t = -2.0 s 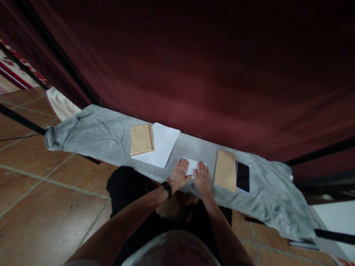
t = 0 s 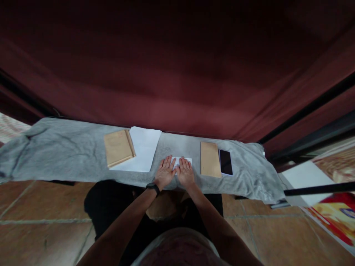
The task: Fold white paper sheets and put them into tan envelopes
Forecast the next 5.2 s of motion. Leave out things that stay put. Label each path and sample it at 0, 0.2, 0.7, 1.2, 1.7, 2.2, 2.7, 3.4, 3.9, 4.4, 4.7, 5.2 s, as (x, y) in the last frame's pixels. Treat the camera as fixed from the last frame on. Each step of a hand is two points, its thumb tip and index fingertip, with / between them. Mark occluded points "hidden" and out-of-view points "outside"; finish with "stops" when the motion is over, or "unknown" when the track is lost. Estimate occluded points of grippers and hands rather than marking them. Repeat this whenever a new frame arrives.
left hand: (175, 169)/(175, 159) (176, 169)/(174, 159) (173, 169)/(169, 159) (182, 178)/(181, 168) (177, 180)/(178, 169) (181, 177)/(180, 166) (177, 160)/(180, 158) (172, 174)/(179, 167) (177, 172)/(179, 163) (179, 172)/(178, 161) (177, 172)/(178, 162) (177, 170)/(175, 160)
right hand: (178, 168)/(180, 160) (182, 168)/(185, 159) (184, 174)/(189, 164) (185, 175)/(189, 165) (181, 181)/(181, 171) (185, 184)/(188, 172) (184, 183)/(188, 171) (187, 178)/(188, 167) (180, 170)/(179, 162) (186, 169)/(186, 160) (179, 171)/(179, 162) (182, 173)/(183, 163)

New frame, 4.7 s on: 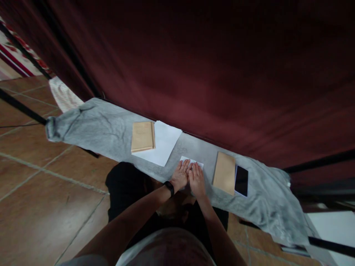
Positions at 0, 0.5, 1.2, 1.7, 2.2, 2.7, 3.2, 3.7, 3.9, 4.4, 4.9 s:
left hand: (190, 175)/(193, 165) (190, 172)/(190, 163) (182, 169)/(180, 160) (151, 145)/(147, 139) unknown
right hand: (192, 174)/(194, 165) (195, 177)/(197, 168) (195, 178)/(200, 169) (194, 178)/(201, 169) (195, 178)/(201, 169) (195, 179)/(201, 169) (187, 180)/(189, 170) (191, 181)/(197, 171) (193, 182)/(199, 172) (191, 169)/(193, 162) (197, 171)/(203, 165)

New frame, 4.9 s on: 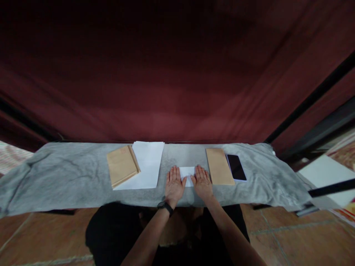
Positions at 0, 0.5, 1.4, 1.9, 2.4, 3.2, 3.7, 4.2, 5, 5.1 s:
folded white paper sheet: (187, 177) (184, 177) (185, 177) (185, 177) (184, 177) (184, 176) (185, 176) (188, 167) (188, 178) (188, 178)
left hand: (185, 178)/(178, 168) (182, 180)/(180, 169) (187, 182)/(187, 171) (189, 184)/(188, 172) (184, 181)/(182, 171) (186, 180)/(182, 171) (181, 180)/(176, 169) (168, 178)/(163, 168) (193, 186)/(192, 177) (192, 186)/(191, 177)
right hand: (193, 177)/(196, 168) (186, 180)/(187, 171) (188, 183)/(189, 173) (192, 185)/(194, 174) (190, 182)/(193, 172) (194, 181)/(195, 171) (190, 169)/(192, 165) (196, 174)/(189, 172) (202, 186)/(193, 180) (203, 187)/(193, 181)

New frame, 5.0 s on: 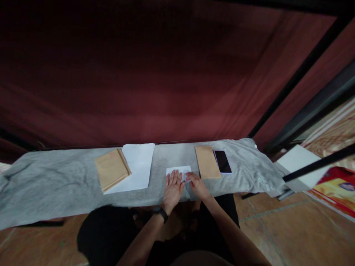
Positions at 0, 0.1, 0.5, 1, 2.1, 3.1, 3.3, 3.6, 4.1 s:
left hand: (183, 183)/(182, 175) (182, 183)/(182, 174) (180, 182)/(181, 172) (174, 180)/(170, 171) (186, 195)/(185, 180) (185, 179)/(181, 170) (179, 179)/(174, 170) (177, 180)/(174, 170) (174, 182)/(169, 172)
right hand: (192, 182)/(183, 178) (193, 183)/(184, 178) (183, 179)/(179, 172) (185, 180)/(188, 170) (186, 191)/(186, 178) (187, 191)/(187, 179) (186, 189)/(187, 177) (180, 182)/(179, 173) (185, 176)/(184, 168)

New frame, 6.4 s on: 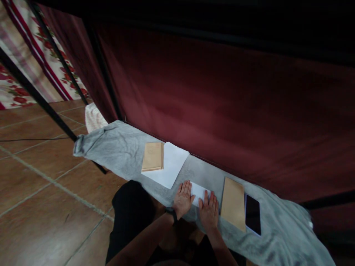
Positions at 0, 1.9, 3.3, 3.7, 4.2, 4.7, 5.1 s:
folded white paper sheet: (199, 195) (206, 196) stops
tan envelope: (153, 156) (178, 180) (185, 193) (186, 195) (188, 196) (190, 198) (190, 203)
left hand: (194, 197)/(192, 185) (186, 198)/(186, 197) (186, 213)/(198, 189) (188, 211)/(201, 191) (188, 214)/(200, 192) (188, 212)/(197, 190) (187, 217)/(198, 195)
right hand: (203, 203)/(204, 194) (189, 193)/(189, 190) (201, 205)/(200, 195) (204, 206)/(201, 198) (206, 204)/(204, 198) (213, 206)/(214, 203) (207, 206)/(204, 203)

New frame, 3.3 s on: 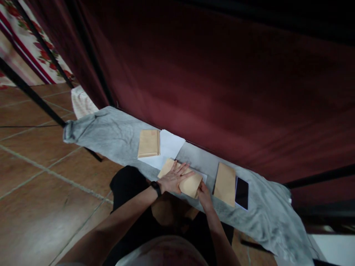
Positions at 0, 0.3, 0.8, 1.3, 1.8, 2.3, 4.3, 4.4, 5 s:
tan envelope: (180, 177) (182, 178) (183, 179) (185, 181) (185, 185) (187, 188) (181, 185) (172, 171) (153, 147)
left hand: (181, 194)/(193, 173) (183, 192)/(195, 175) (183, 195)/(195, 175) (183, 193)/(192, 174) (182, 197)/(193, 178) (179, 197)/(192, 181) (169, 184)/(184, 175) (162, 172)/(175, 161) (152, 155)/(155, 143)
right hand: (195, 186)/(194, 179) (198, 187)/(196, 181) (200, 186)/(198, 180) (206, 187)/(207, 184) (201, 187)/(198, 185) (204, 194)/(199, 191) unknown

